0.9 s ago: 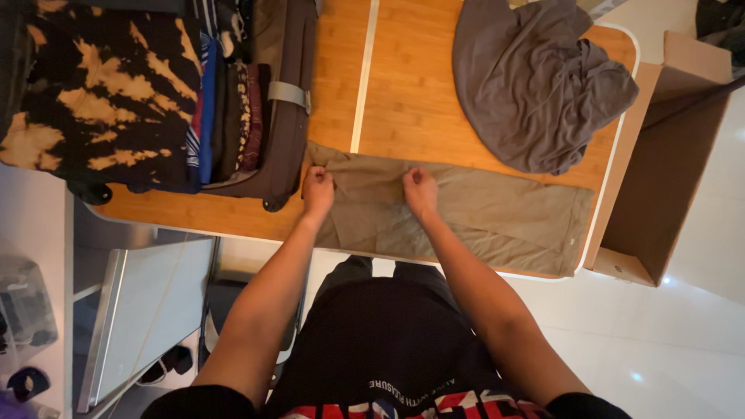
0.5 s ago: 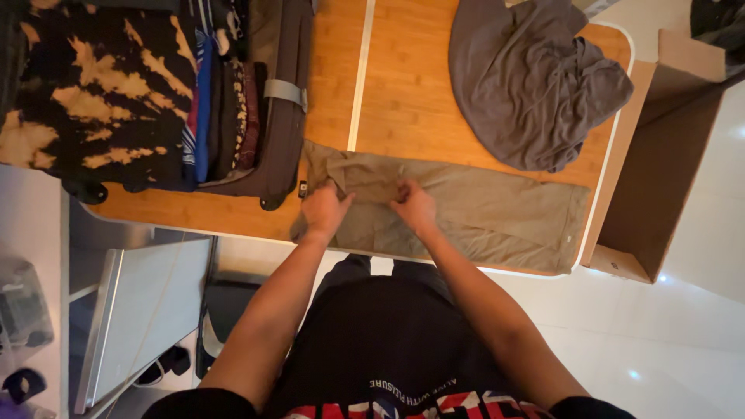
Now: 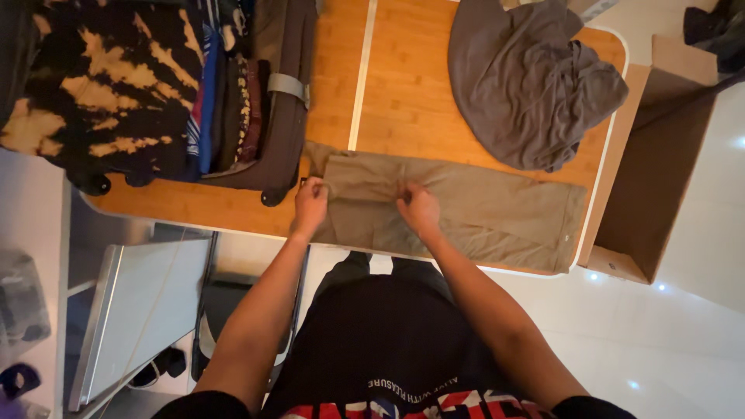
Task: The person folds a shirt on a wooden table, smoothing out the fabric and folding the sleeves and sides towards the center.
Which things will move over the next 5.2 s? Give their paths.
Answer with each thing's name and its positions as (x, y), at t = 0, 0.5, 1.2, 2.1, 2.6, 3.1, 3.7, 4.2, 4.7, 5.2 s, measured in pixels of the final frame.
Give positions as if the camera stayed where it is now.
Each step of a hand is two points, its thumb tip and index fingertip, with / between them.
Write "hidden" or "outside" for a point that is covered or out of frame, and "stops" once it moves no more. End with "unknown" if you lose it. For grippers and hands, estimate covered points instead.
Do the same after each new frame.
khaki trousers: (448, 209) (444, 212) (439, 222) (449, 183) (461, 163) (462, 159) (443, 151) (454, 150) (469, 156) (466, 151)
left hand: (324, 186)/(322, 183) (335, 170)/(328, 168) (368, 196)/(367, 192) (516, 181)/(513, 178) (547, 168)/(542, 164) (549, 166)/(542, 169) (523, 143)/(517, 136) (540, 142)/(533, 140) (555, 136)/(560, 133) (554, 142)/(558, 141)
right hand: (399, 200)/(406, 194) (396, 184)/(398, 188) (435, 207)/(436, 205) (546, 232)/(552, 234) (562, 199)/(582, 203) (556, 188)/(563, 192) (520, 170)/(531, 161) (548, 189)/(570, 193) (545, 188)/(563, 199) (543, 184)/(554, 187)

